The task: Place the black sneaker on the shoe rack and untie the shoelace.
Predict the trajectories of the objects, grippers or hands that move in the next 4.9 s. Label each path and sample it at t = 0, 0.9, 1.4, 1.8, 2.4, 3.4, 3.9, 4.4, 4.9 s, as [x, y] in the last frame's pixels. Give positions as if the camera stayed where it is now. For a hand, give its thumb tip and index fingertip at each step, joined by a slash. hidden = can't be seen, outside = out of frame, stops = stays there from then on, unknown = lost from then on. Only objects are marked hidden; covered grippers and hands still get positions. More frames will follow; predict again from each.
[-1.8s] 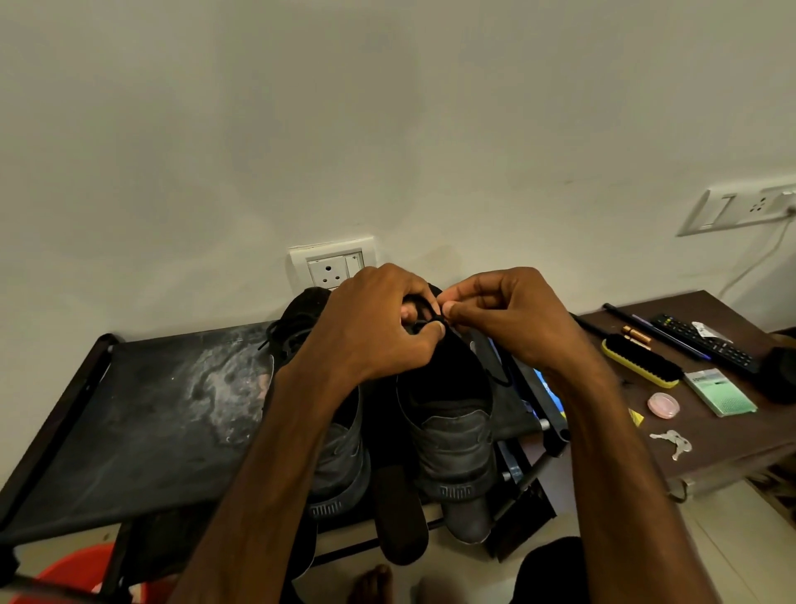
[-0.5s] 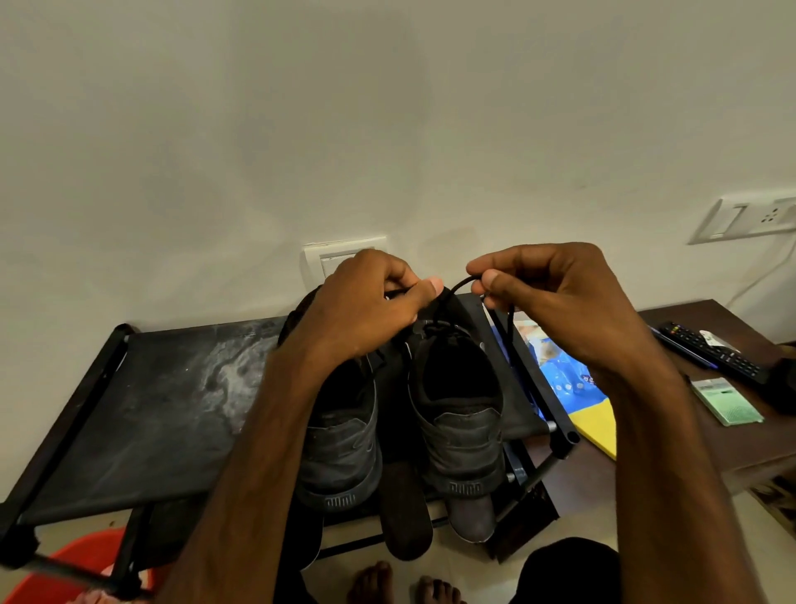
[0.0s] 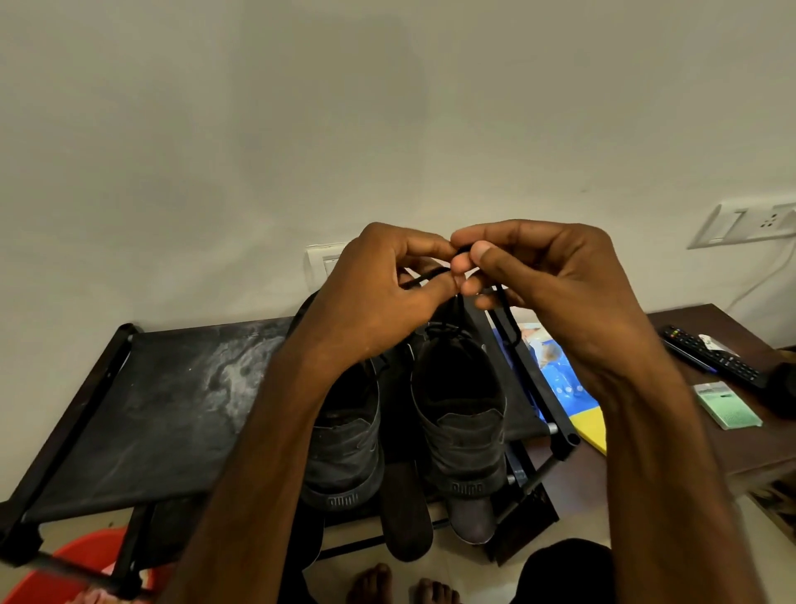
black shoelace: [448, 266] [444, 231] [481, 244] [498, 263] [495, 277] [427, 323] [454, 327] [467, 301] [502, 293]
left hand: [460, 273]/[470, 266] [375, 209]/[389, 212] [479, 276]/[483, 273] [457, 274]/[459, 273] [476, 360]/[477, 340] [396, 295]/[433, 286] [450, 328]/[452, 321] [411, 306]/[423, 271] [410, 331]/[413, 306]
right hand: [485, 249]/[465, 240] [480, 253]/[468, 253] [490, 249]/[475, 233] [501, 254]/[498, 237] [502, 266]/[494, 256] [455, 333]/[448, 324] [469, 326]/[464, 332] [519, 253]/[504, 300] [467, 325]/[468, 308]

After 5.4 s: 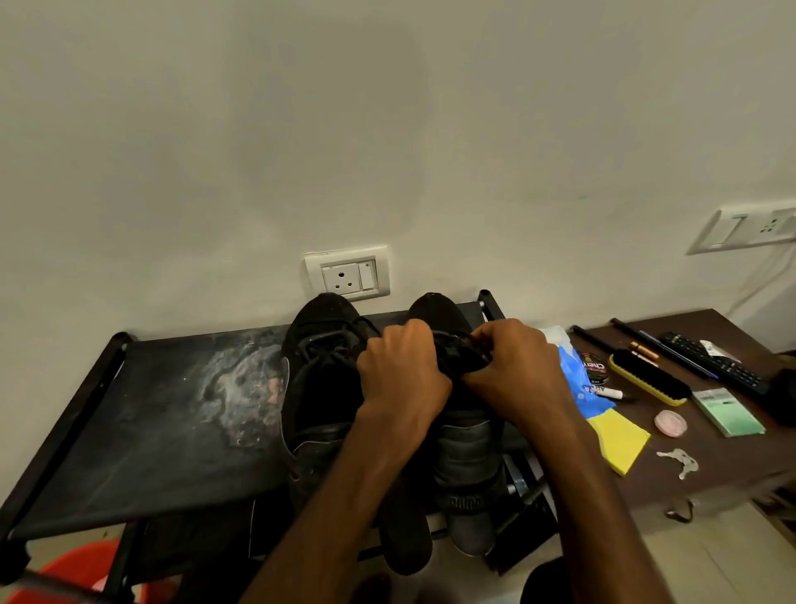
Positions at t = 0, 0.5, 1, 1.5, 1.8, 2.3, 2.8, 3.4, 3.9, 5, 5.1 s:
black shoelace: [458, 342] [458, 342] [458, 342] [458, 342] [458, 342] [458, 342] [458, 342] [458, 342] [452, 337] [474, 340] [457, 339]
left hand: [433, 367]/[417, 343] [430, 364]/[422, 349] [427, 357]/[422, 345] [431, 368]/[437, 356] [436, 357]/[432, 356] [423, 360]/[428, 349] [412, 350]/[410, 343] [416, 342]/[409, 326] [416, 349]/[406, 335] [448, 330]/[464, 325] [450, 337]/[458, 346]
right hand: [462, 369]/[466, 356] [472, 366]/[465, 350] [486, 369]/[462, 352] [484, 366]/[466, 362] [472, 349]/[476, 370] [469, 361]/[459, 348] [470, 354]/[463, 345] [475, 348]/[463, 329] [464, 354]/[462, 334] [481, 303]/[460, 306] [464, 362]/[446, 337]

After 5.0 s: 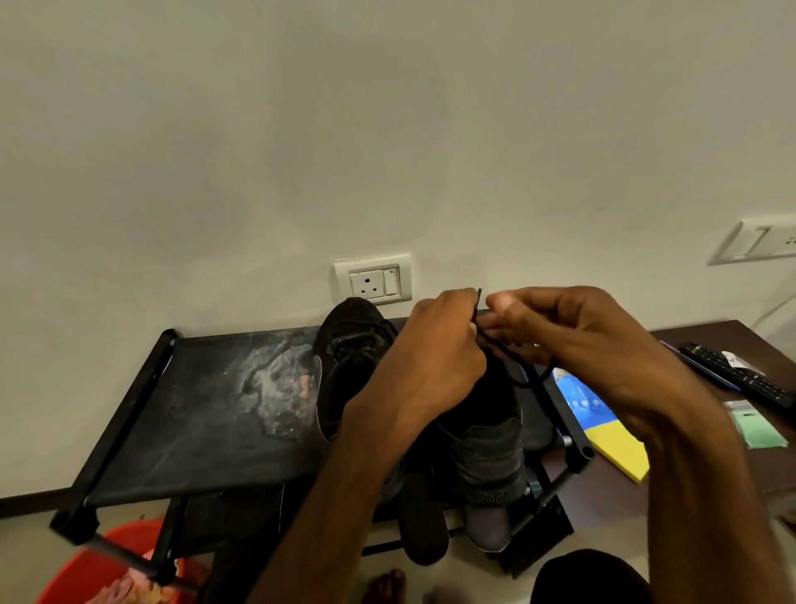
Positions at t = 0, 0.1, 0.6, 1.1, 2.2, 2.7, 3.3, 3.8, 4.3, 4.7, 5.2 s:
black shoelace: [491, 341] [477, 341] [462, 374] [503, 346] [529, 303] [532, 150] [548, 86] [591, 61] [591, 96] [595, 115] [544, 151]
left hand: [467, 334]/[482, 329] [469, 340]/[477, 348] [466, 385]/[468, 350] [450, 348]/[441, 330] [483, 295]/[477, 290] [483, 51]/[479, 59] outside outside outside outside outside
right hand: [499, 310]/[480, 312] [483, 362]/[466, 340] [474, 390]/[457, 382] [502, 362]/[532, 313] [570, 262]/[530, 246] [535, 72]/[545, 111] outside outside outside outside [492, 355]/[485, 360]

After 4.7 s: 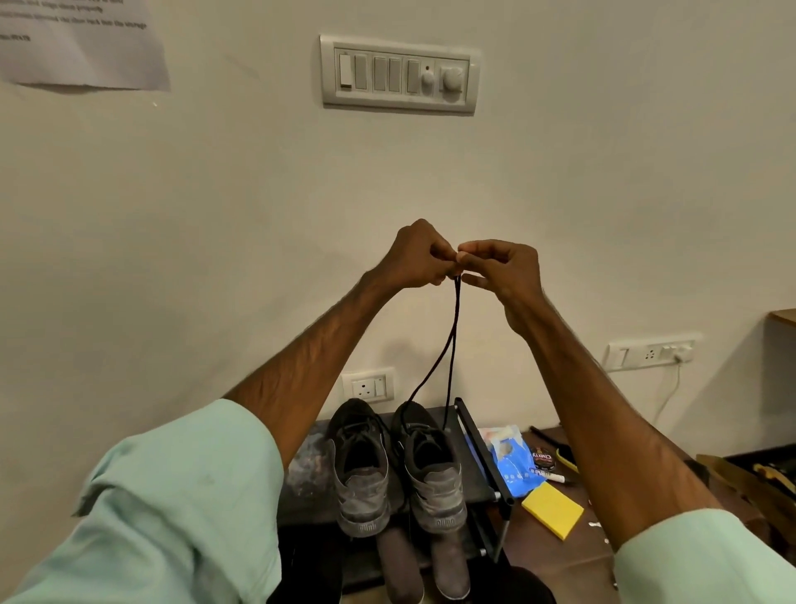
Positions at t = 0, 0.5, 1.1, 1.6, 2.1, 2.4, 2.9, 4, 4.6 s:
black shoelace: [453, 334] [448, 333] [451, 333] [431, 318] [433, 320] [432, 320] [465, 375] [442, 449] [431, 439]
left hand: [456, 267]/[453, 271] [448, 262]/[449, 265] [446, 249]/[447, 251] [434, 236]/[435, 236] [437, 238]/[439, 236] [437, 233]/[433, 235] [419, 328]/[414, 327] [437, 451]/[435, 450] [442, 471]/[440, 463]
right hand: [464, 259]/[464, 253] [443, 432]/[439, 435] [446, 408]/[449, 419] [435, 302]/[420, 304] [439, 255]/[427, 261] [427, 282]/[421, 284] [454, 401]/[452, 406] [463, 452]/[439, 446] [443, 449]/[435, 452]

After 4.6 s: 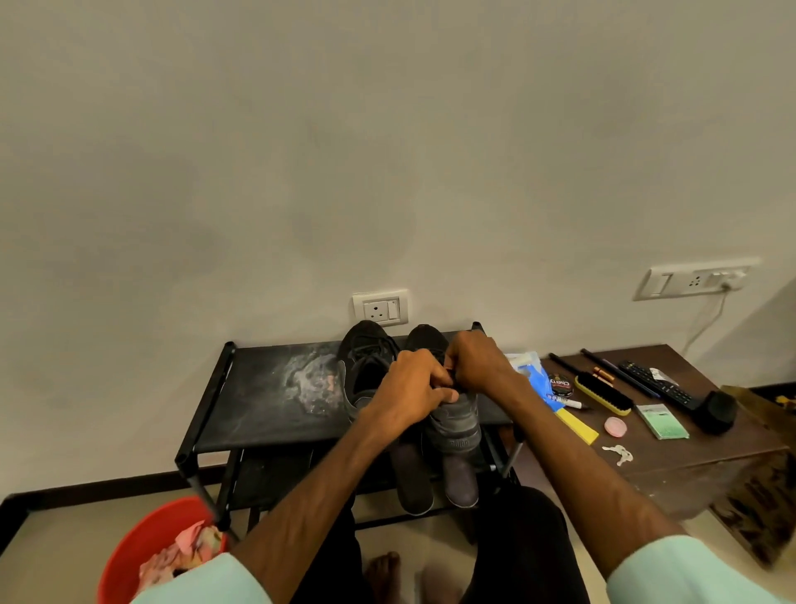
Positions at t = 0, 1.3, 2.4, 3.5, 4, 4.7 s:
black sneaker: [451, 399] [449, 392] [452, 386] [403, 327] stops
black sneaker: [366, 376] [366, 376] [366, 376] [380, 378] [378, 368] [385, 373]
black shoelace: [445, 364] [443, 359] [455, 348] stops
black shoelace: [369, 352] [369, 352] [369, 352] [385, 356] [380, 350] [385, 345]
left hand: [456, 396]/[455, 388] [427, 379]/[415, 353] [443, 366]/[433, 347] [394, 381]/[374, 359] [382, 376]/[376, 361] [379, 366]/[370, 360]
right hand: [459, 374]/[449, 377] [453, 361]/[450, 357] [460, 372]/[463, 356] [401, 375]/[401, 357] [399, 366]/[391, 364] [397, 360]/[395, 363]

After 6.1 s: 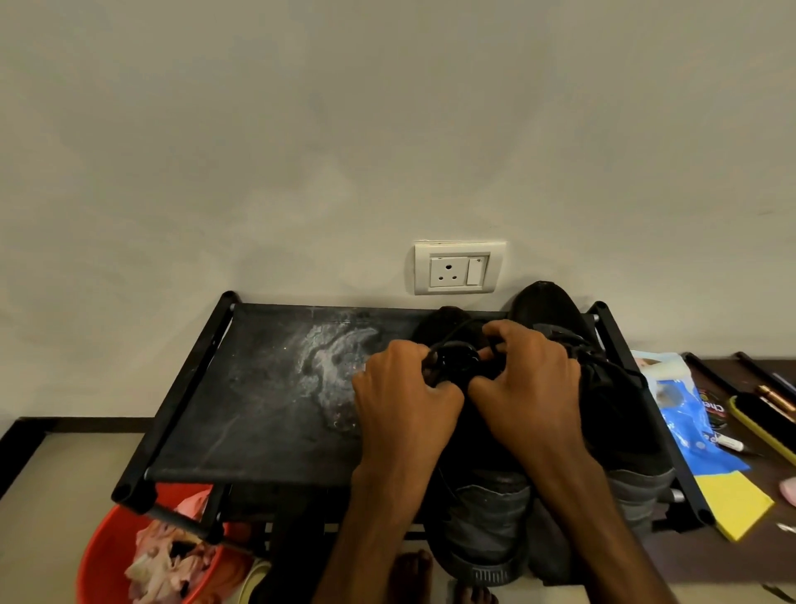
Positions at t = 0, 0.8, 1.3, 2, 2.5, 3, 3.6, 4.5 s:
black sneaker: [473, 446] [481, 447] [482, 451] [480, 451] [476, 450] [476, 450] [485, 454] [492, 499]
black shoelace: [458, 351] [475, 355] [469, 360] [469, 352] [462, 350] [458, 353] [455, 352] [524, 218]
left hand: [441, 377]/[444, 386] [436, 364]/[458, 359] [455, 383]/[467, 371] [438, 365]/[455, 354] [444, 358]/[449, 354] [446, 360]/[459, 331] [441, 317]/[458, 345] [514, 135]/[522, 152]
right hand: [476, 378]/[478, 337] [525, 366]/[505, 329] [501, 379]/[475, 364] [508, 373]/[488, 353] [495, 372]/[475, 334] [487, 362]/[466, 341] [471, 328]/[482, 367] [572, 187]/[567, 179]

